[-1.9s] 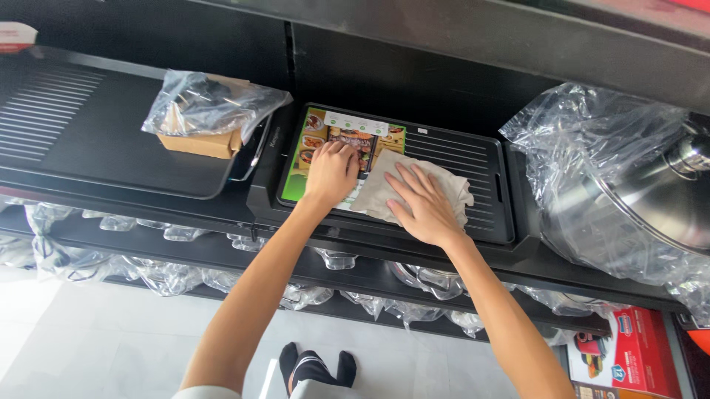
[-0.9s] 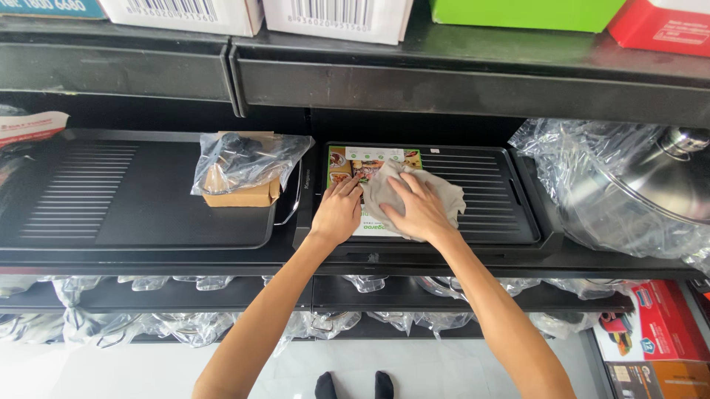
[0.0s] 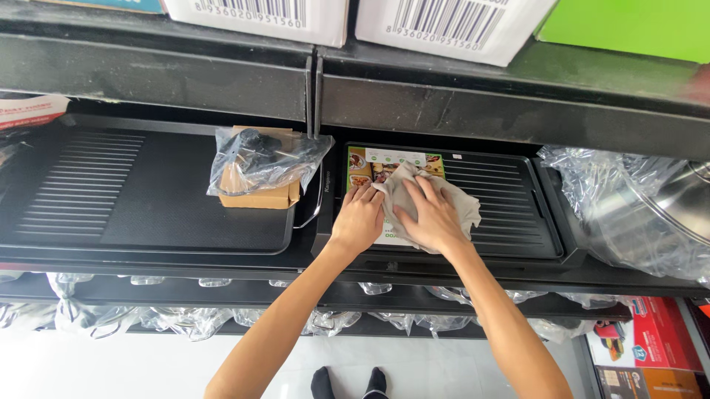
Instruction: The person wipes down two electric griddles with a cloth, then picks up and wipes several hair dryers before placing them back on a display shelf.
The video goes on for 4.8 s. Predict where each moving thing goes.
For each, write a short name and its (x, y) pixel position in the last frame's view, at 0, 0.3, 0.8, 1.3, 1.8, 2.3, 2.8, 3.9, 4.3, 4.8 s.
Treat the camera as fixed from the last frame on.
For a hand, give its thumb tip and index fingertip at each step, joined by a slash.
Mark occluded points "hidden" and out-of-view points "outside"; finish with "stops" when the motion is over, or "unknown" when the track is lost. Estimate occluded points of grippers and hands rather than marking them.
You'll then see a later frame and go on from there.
beige cleaning cloth: (427, 205) (421, 178) (418, 234) (388, 203) (403, 232) (357, 240) (249, 264) (217, 211) (212, 224) (188, 203)
left hand: (380, 209)/(381, 196) (380, 207)/(381, 192) (383, 210)/(377, 196) (383, 216)/(376, 202) (379, 245)/(369, 220) (278, 258)/(259, 237) (153, 255)/(143, 239) (130, 238)/(125, 211) (129, 236)/(118, 206) (126, 236)/(110, 204)
right hand: (398, 211)/(407, 179) (396, 178)/(411, 154) (381, 252)/(381, 217) (358, 222)/(355, 184) (377, 242)/(366, 221) (357, 233)/(344, 229) (216, 266)/(219, 242) (181, 209)/(204, 175) (178, 238)/(195, 199) (147, 202)/(163, 170)

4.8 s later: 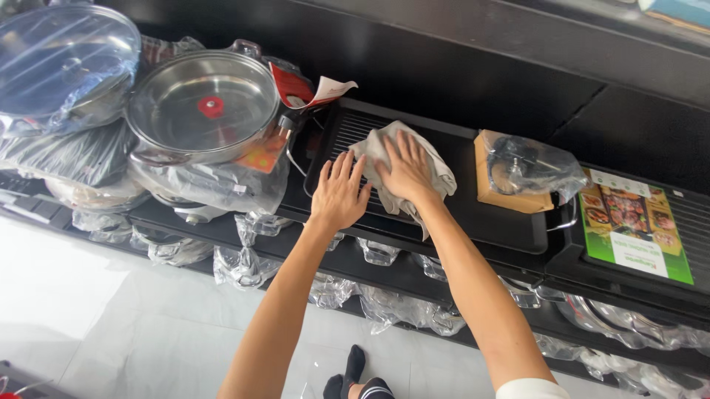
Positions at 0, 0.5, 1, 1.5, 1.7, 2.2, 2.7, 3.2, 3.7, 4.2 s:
beige cleaning cloth: (404, 168) (432, 187) (398, 156) (415, 194) (442, 197) (406, 168) (433, 187) (390, 158) (427, 190) (401, 168)
left hand: (369, 185)/(361, 153) (372, 183)/(364, 152) (374, 181)/(363, 151) (376, 182)/(363, 159) (380, 178)/(369, 161) stops
right hand: (374, 159)/(386, 134) (403, 190)/(409, 159) (366, 151)/(373, 126) (389, 202)/(383, 176) (417, 197)/(422, 167) (375, 169)/(381, 141) (408, 189)/(415, 159) (357, 167)/(356, 136) (400, 199)/(403, 169) (369, 174)/(370, 143)

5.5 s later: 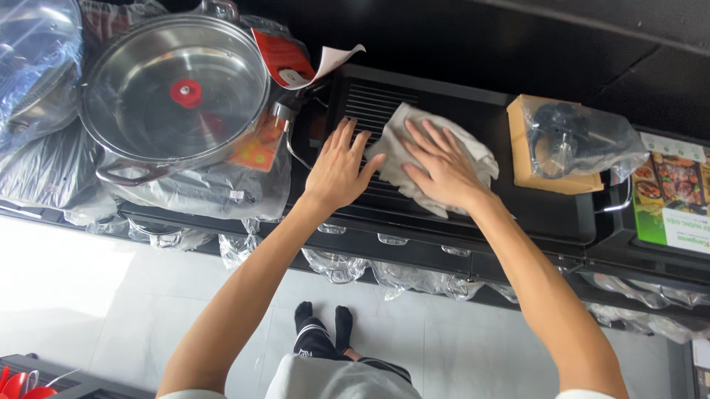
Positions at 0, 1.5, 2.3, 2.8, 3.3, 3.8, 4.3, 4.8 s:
beige cleaning cloth: (435, 158) (418, 141) (417, 166) (411, 126) (445, 168) (429, 135) (468, 162) (424, 140)
left hand: (382, 158)/(365, 129) (384, 161)/(363, 130) (382, 150)/(366, 125) (384, 151)/(369, 128) (388, 155)/(378, 122) (389, 156)/(377, 121) (389, 156)/(379, 124) (393, 153)/(379, 131)
right hand: (404, 167)/(402, 137) (383, 145)/(386, 115) (386, 188)/(381, 150) (378, 138)/(385, 96) (417, 178)/(421, 143) (406, 134)/(415, 104) (440, 166)/(450, 133) (400, 145)/(405, 108)

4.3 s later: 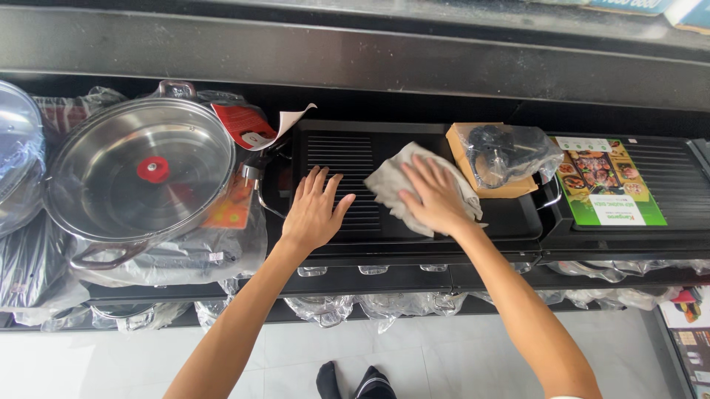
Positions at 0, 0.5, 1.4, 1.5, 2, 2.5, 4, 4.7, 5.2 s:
beige cleaning cloth: (422, 187) (380, 176) (474, 253) (470, 269) (496, 354) outside outside outside outside
left hand: (352, 198)/(337, 172) (355, 194)/(338, 177) (456, 259)/(463, 224) (472, 277)/(493, 249) (500, 345)/(534, 329) (538, 398)/(546, 382) outside outside outside
right hand: (399, 196)/(400, 165) (360, 185)/(357, 152) (442, 274)/(457, 246) (459, 290)/(481, 259) (512, 339)/(528, 323) outside/(568, 398) outside outside outside

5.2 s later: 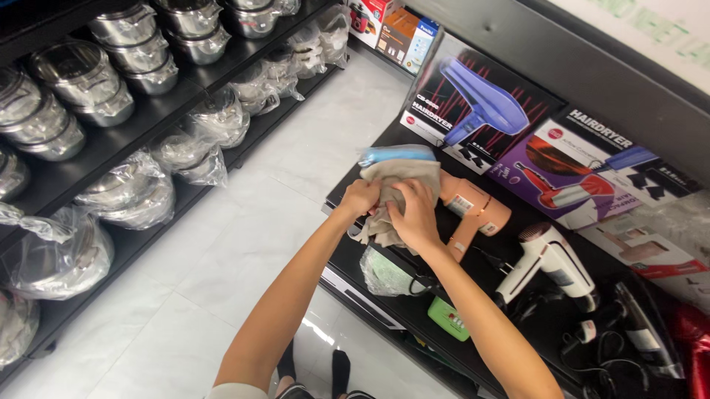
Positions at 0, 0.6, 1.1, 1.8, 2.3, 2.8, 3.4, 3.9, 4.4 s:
beige cleaning cloth: (397, 194) (403, 213) (392, 211) (364, 275) (405, 264) (367, 227) (360, 237) (354, 227) (373, 250)
blue hair dryer in clear plastic bag: (399, 157) (398, 186) (385, 196) (326, 252) (278, 254) (317, 267) (323, 273) (311, 258) (330, 263)
left hand: (381, 176)/(377, 203) (394, 187)/(407, 197) (393, 206)/(391, 192) (335, 237)/(335, 221) (300, 247)/(314, 239) (341, 269)/(345, 259) (341, 273)/(336, 254) (336, 264)/(334, 250) (341, 253)/(323, 238)
right hand: (390, 205)/(394, 185) (402, 208)/(407, 187) (398, 231)/(402, 201) (367, 270)/(361, 260) (417, 256)/(414, 239) (365, 228)/(356, 216) (361, 230)/(348, 226) (334, 252)/(344, 218) (369, 243)/(364, 221)

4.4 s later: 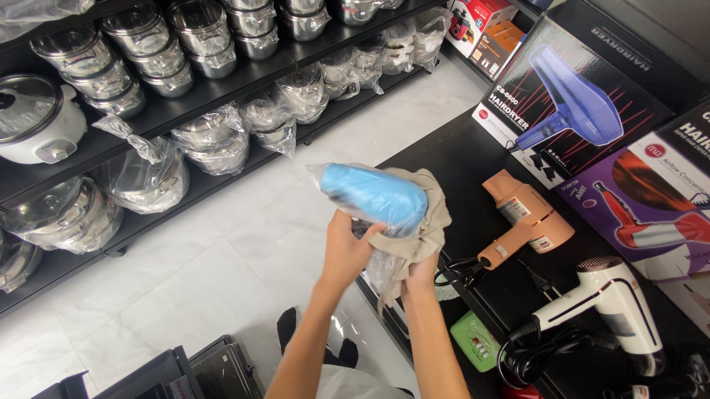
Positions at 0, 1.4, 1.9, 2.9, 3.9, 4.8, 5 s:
beige cleaning cloth: (415, 231) (392, 250) (377, 249) (387, 236) (370, 253) (385, 207) (406, 203)
blue hair dryer in clear plastic bag: (377, 199) (378, 189) (361, 183) (369, 190) (356, 187) (380, 181) (373, 195)
left hand: (384, 224)/(370, 206) (372, 220)/(381, 213) (362, 210)/(367, 195) (357, 214)/(364, 201) (374, 208)/(345, 197) (366, 227)/(368, 211) (366, 224)/(363, 228)
right hand: (413, 222)/(412, 202) (367, 236)/(410, 189) (361, 265)/(376, 231) (371, 260)/(370, 229) (365, 262)/(365, 237) (365, 229)/(363, 201) (408, 200)/(404, 183)

